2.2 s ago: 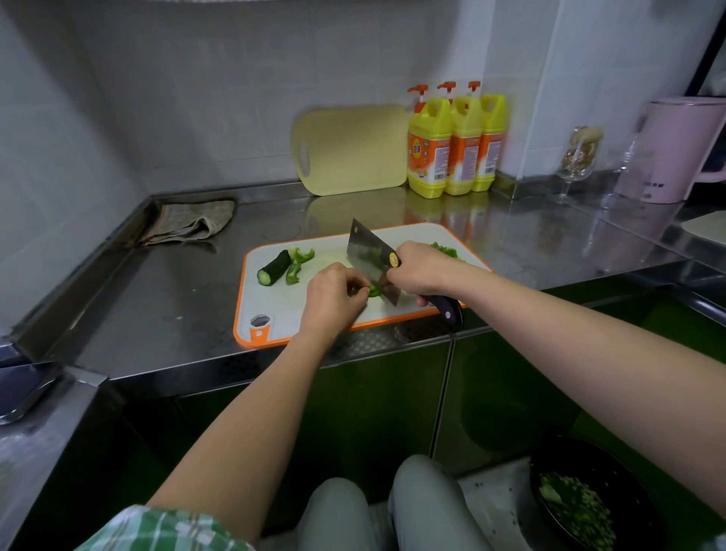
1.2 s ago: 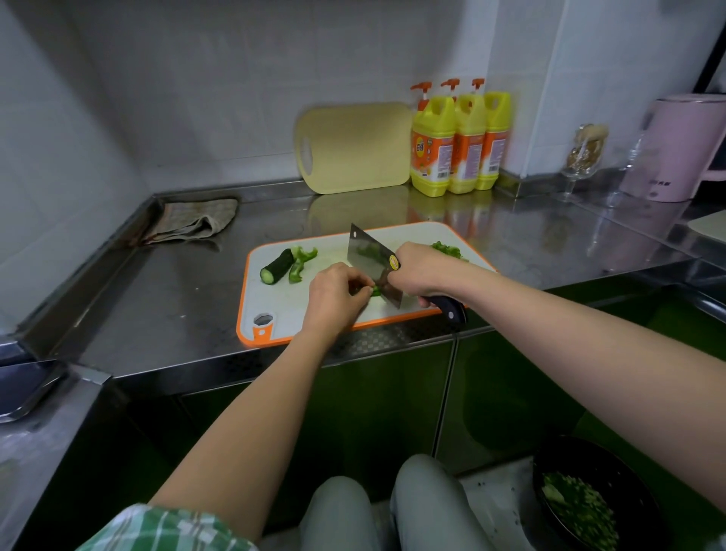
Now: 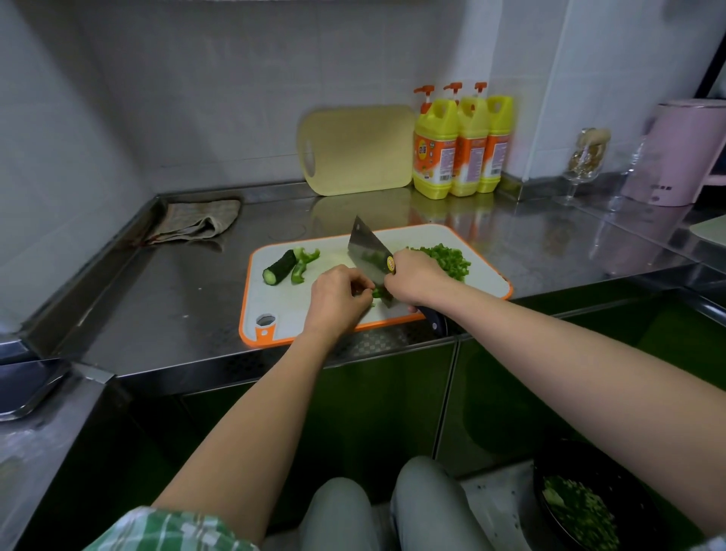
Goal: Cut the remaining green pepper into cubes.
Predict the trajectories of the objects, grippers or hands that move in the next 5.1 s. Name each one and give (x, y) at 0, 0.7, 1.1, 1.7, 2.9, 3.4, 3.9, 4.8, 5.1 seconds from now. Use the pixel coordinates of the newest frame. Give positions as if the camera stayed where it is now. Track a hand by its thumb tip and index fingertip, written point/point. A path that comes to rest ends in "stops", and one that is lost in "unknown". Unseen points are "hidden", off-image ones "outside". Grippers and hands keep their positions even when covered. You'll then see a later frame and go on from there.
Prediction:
steel cleaver with black handle: (377, 257) (387, 255) (383, 261) (377, 259) (375, 257) (371, 252) (363, 263) (367, 257) (361, 264)
bunch of green pepper strips: (378, 293) (373, 290) (375, 294) (377, 293) (369, 294) stops
left hand: (366, 287)/(370, 285) (377, 291)/(373, 284) (367, 288)/(367, 288) (370, 291)/(370, 292) (358, 288)/(357, 286) (362, 289)/(359, 291) (352, 295)/(359, 294) (352, 289)/(352, 291) (352, 289)/(354, 291)
right hand: (393, 274)/(396, 281) (407, 269)/(411, 277) (404, 273)/(408, 281) (393, 275)/(398, 283) (396, 270)/(397, 280) (389, 269)/(389, 277) (382, 279)/(385, 286) (384, 269)/(386, 277) (382, 279)/(383, 285)

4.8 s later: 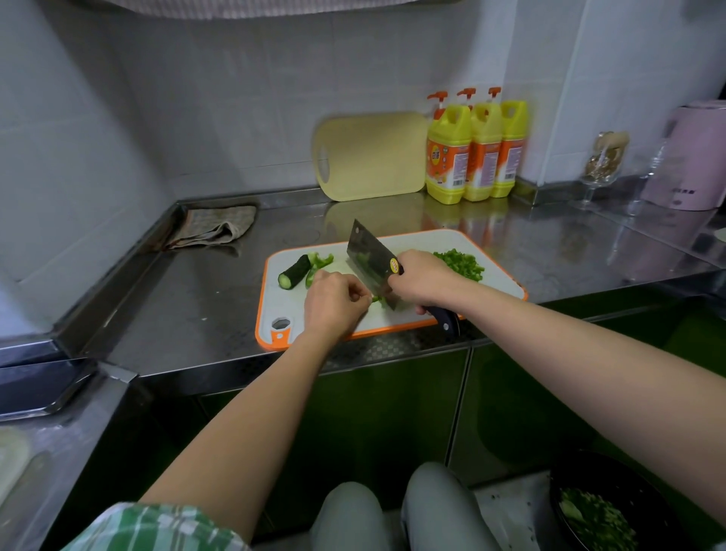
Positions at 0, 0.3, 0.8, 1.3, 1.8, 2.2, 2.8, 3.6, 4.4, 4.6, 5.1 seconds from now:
steel cleaver with black handle: (380, 262) (374, 269) (373, 266) (374, 271) (381, 261) (434, 270) (436, 265) (452, 231) (371, 260) stops
bunch of green pepper strips: (377, 299) (376, 300) (375, 300) (376, 301) hidden hidden hidden (440, 283) hidden hidden hidden
left hand: (365, 294)/(365, 296) (365, 294)/(367, 295) (365, 293)/(364, 298) (361, 292)/(363, 298) (349, 286)/(354, 285) (362, 292)/(363, 291) (368, 288)/(371, 290) (415, 276)/(418, 275) (361, 262)/(373, 265) (367, 263)/(377, 267) (359, 262)/(370, 268)
right hand: (397, 274)/(399, 283) (395, 285)/(396, 290) (390, 281)/(392, 289) (393, 287)/(396, 294) (399, 279)/(399, 284) (454, 284)/(452, 293) (449, 276)/(445, 282) (467, 237)/(459, 252) (409, 270)/(383, 248) (401, 269)/(417, 247) (416, 268)/(417, 254)

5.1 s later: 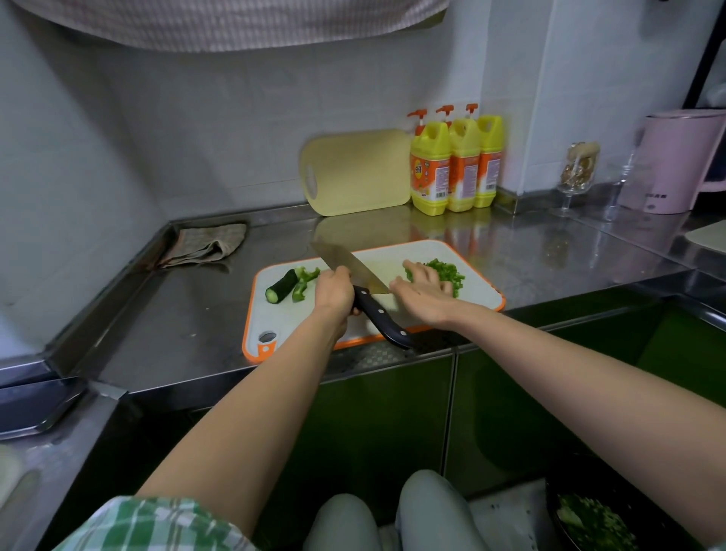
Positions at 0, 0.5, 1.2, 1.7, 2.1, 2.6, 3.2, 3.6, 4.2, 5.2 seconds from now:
steel cleaver with black handle: (353, 273) (355, 267) (395, 258) (415, 275) (416, 266) (372, 273) (371, 274) (371, 273) (364, 279) (357, 280)
green pepper pieces: (299, 291) (299, 291) (299, 291) (299, 291) (299, 291) (316, 293) (337, 297) (359, 306) stops
left hand: (342, 275)/(352, 280) (346, 271)/(356, 277) (363, 263)/(376, 279) (371, 301)/(369, 316) (339, 289)/(345, 297) (307, 290)/(292, 291) (330, 297)/(329, 295) (347, 303)/(350, 296) (351, 299)/(346, 297) (359, 305)/(348, 298)
right hand: (396, 278)/(398, 265) (379, 274)/(387, 255) (414, 272)/(422, 282) (433, 280)/(441, 292) (430, 274)/(437, 286) (392, 287)/(396, 294) (390, 288)/(394, 292) (391, 284)/(396, 290) (387, 287)/(391, 296) (378, 310)/(382, 307)

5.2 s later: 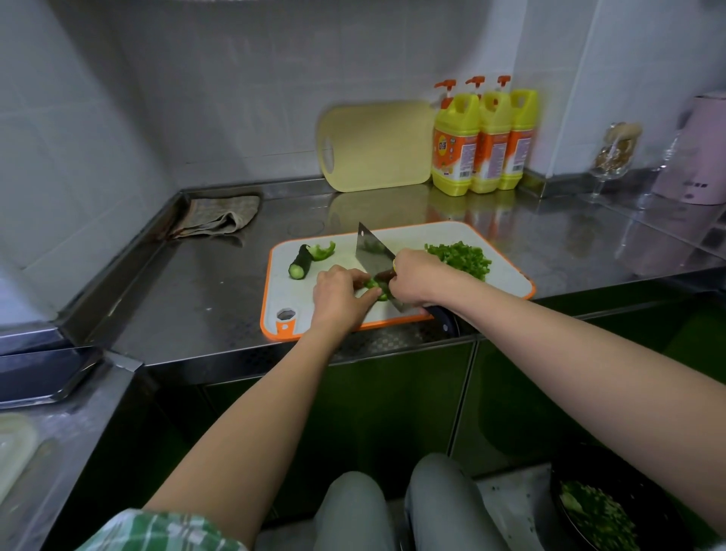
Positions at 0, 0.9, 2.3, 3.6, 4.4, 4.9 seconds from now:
steel cleaver with black handle: (381, 260) (384, 252) (381, 261) (380, 256) (372, 262) (411, 215)
left hand: (381, 286)/(367, 278) (372, 291)/(369, 283) (366, 294)/(372, 300) (366, 286)/(359, 303) (361, 288)/(353, 308) (359, 280)/(362, 274)
right hand: (403, 292)/(407, 289) (406, 265)/(405, 273) (397, 291)/(401, 294) (397, 278)/(400, 285) (395, 287)/(395, 292) (423, 234)/(425, 247)

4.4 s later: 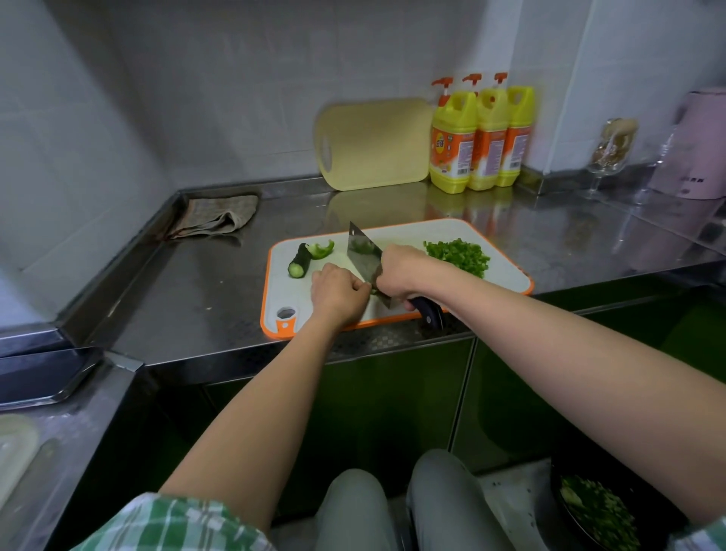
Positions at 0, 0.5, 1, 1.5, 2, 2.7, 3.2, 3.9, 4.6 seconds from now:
steel cleaver with black handle: (371, 260) (409, 213) (429, 236) (409, 250) (411, 255) (402, 252) (393, 252) (396, 258) (393, 260)
green pepper pieces: (373, 291) (376, 281) (382, 282) (388, 283) (393, 284) stops
left hand: (361, 285)/(353, 306) (358, 278)/(361, 272) (374, 284)/(389, 276) (388, 285)/(378, 278) (389, 283)/(390, 279) (395, 285)/(390, 286) (394, 287)/(391, 287) (394, 284)/(390, 285) (383, 286)/(381, 290)
right hand: (394, 284)/(395, 289) (422, 231)/(424, 244) (441, 254)/(443, 268) (430, 264)/(433, 274) (435, 277)/(436, 288) (427, 270)/(426, 278) (413, 275)/(415, 276) (419, 281)/(423, 287) (415, 279)/(419, 288)

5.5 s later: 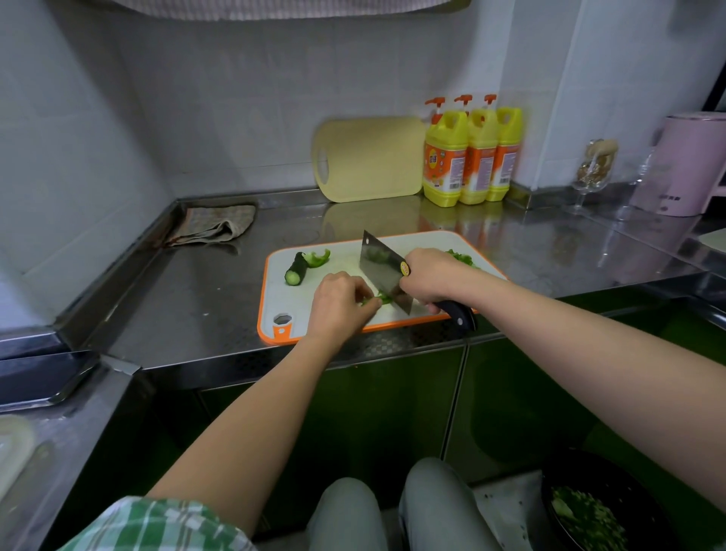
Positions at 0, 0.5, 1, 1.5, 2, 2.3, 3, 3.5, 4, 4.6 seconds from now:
steel cleaver with black handle: (389, 268) (380, 262) (380, 267) (385, 259) (380, 251) (378, 266) (375, 266) (375, 253) (368, 262) (373, 268)
right hand: (415, 279)/(414, 288) (398, 284)/(402, 289) (403, 281)/(407, 292) (407, 270)/(408, 279) (396, 268)/(400, 276) (401, 279)/(402, 289) (397, 281)/(399, 289) (395, 267)/(397, 275) (389, 279)/(392, 286) (393, 282)/(397, 290)

